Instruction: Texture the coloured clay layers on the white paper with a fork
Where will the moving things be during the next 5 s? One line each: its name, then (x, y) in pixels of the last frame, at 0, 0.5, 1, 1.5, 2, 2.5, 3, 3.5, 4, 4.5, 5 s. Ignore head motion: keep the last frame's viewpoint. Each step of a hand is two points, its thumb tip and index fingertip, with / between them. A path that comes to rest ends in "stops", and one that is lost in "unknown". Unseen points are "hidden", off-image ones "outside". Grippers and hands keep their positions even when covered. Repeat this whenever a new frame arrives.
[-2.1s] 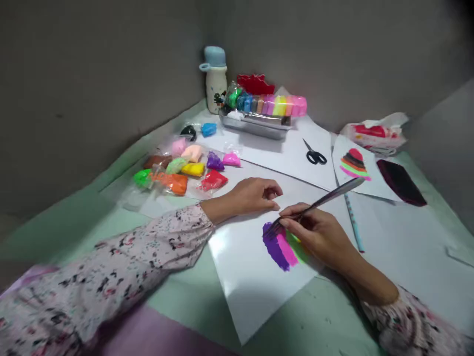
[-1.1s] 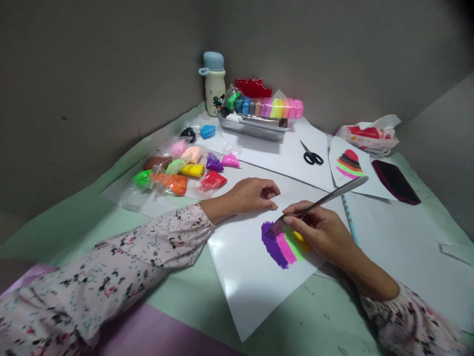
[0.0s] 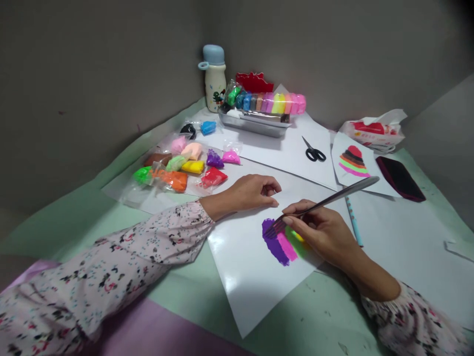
metal fork: (321, 204) (324, 209) (323, 205) (327, 202) (326, 202) (323, 200) (320, 201) (322, 198) (316, 200) (331, 194) (353, 189)
white paper with purple, pink, green and yellow clay layers: (264, 254) (264, 254) (264, 254) (264, 254) (264, 254) (264, 254) (264, 254) (264, 254) (264, 254) (264, 254) (262, 236)
left hand: (277, 205)/(279, 196) (278, 205)/(279, 196) (278, 204)/(279, 195) (279, 204)/(279, 195) (278, 204)/(278, 195) (279, 204)/(279, 195) (278, 204)/(278, 195) (278, 204)/(279, 196) (277, 204)/(278, 195) (276, 202)/(279, 195) (270, 183)/(270, 182)
right hand: (286, 220)/(283, 216) (286, 221)/(283, 219) (286, 219)/(282, 216) (291, 217)/(287, 213) (290, 218)/(287, 214) (290, 216)/(288, 212) (287, 217)/(284, 212) (287, 214)/(284, 210) (284, 216)/(280, 212) (296, 205)/(291, 201) (313, 195)/(308, 192)

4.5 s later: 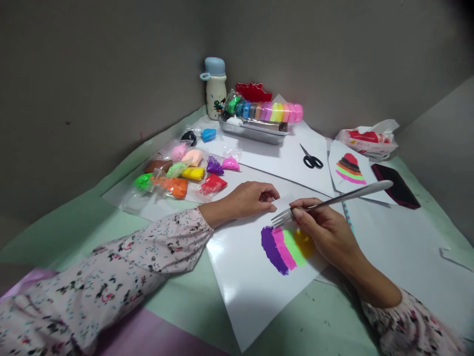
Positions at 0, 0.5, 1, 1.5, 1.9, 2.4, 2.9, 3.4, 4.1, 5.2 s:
metal fork: (329, 202) (349, 197) (315, 201) (288, 193) (279, 196) (274, 197) (276, 196) (279, 194) (283, 194) (299, 197)
white paper with purple, pink, green and yellow clay layers: (262, 263) (262, 243) (261, 259) (259, 263) stops
left hand: (276, 209)/(278, 202) (270, 190)/(269, 189) (277, 206)/(279, 202) (275, 207)/(281, 206) (273, 207)/(279, 208) (271, 207)/(274, 208) (273, 206)/(276, 206) (270, 206)/(274, 209) (273, 206)/(280, 204) (275, 206)/(278, 203)
right hand: (295, 213)/(290, 208) (311, 202)/(306, 200) (287, 218)/(280, 218) (272, 216)/(267, 220) (269, 218)/(264, 224) (267, 218)/(262, 224) (267, 216)/(263, 221) (269, 214)/(267, 221) (273, 212)/(269, 216) (279, 211)/(276, 215)

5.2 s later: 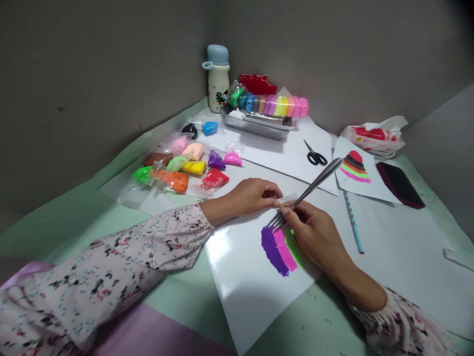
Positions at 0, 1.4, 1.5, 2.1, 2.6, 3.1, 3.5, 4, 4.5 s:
metal fork: (304, 194) (299, 194) (299, 194) (297, 197) (299, 194) (304, 194) (295, 199) (295, 197) (306, 194)
right hand: (283, 208)/(280, 213) (280, 211)/(276, 215) (280, 210)/(276, 213) (280, 217)/(275, 220) (279, 211)/(276, 218) (284, 208)/(279, 212) (277, 219)/(272, 222) (277, 214)/(273, 219) (284, 209)/(278, 210)

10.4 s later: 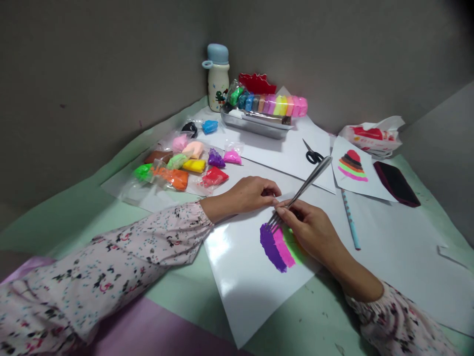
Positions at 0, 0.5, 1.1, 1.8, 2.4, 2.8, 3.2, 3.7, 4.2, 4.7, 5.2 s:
metal fork: (299, 193) (296, 192) (303, 192) (313, 188) (352, 225) (361, 254) (361, 260) (357, 259) (363, 259) (370, 261) (377, 259)
white paper with purple, pink, green and yellow clay layers: (260, 257) (260, 257) (260, 257) (260, 257) (262, 247) (270, 246) (275, 247) stops
left hand: (276, 202)/(280, 198) (275, 202)/(280, 199) (277, 202)/(280, 199) (277, 201)/(280, 199) (277, 195)/(270, 193) (270, 189)/(263, 185) stops
right hand: (280, 208)/(277, 213) (278, 210)/(273, 214) (284, 206)/(279, 210) (289, 202)/(284, 201) (316, 229)/(325, 229) (310, 243)/(319, 248) (311, 243)/(306, 252) (309, 246)/(303, 254) (312, 245)/(311, 260) (315, 247)/(315, 263) (321, 245)/(323, 264)

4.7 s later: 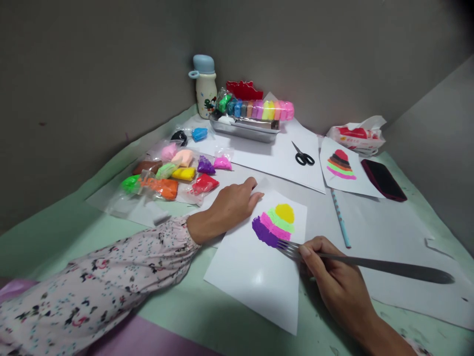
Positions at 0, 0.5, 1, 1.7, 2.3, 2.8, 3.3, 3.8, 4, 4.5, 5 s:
metal fork: (355, 261) (362, 259) (344, 258) (340, 261) (349, 262) (356, 259) (345, 262) (341, 261) (344, 262) (355, 259) (361, 258)
right hand: (304, 250)/(305, 266) (309, 248)/(312, 267) (300, 245)/(297, 258) (294, 250)/(294, 262) (300, 250)/(301, 267) (306, 249)/(309, 268) (296, 250)/(295, 262) (294, 250)/(295, 265) (297, 252)/(298, 268) (304, 250)/(311, 271) (310, 248)/(317, 274)

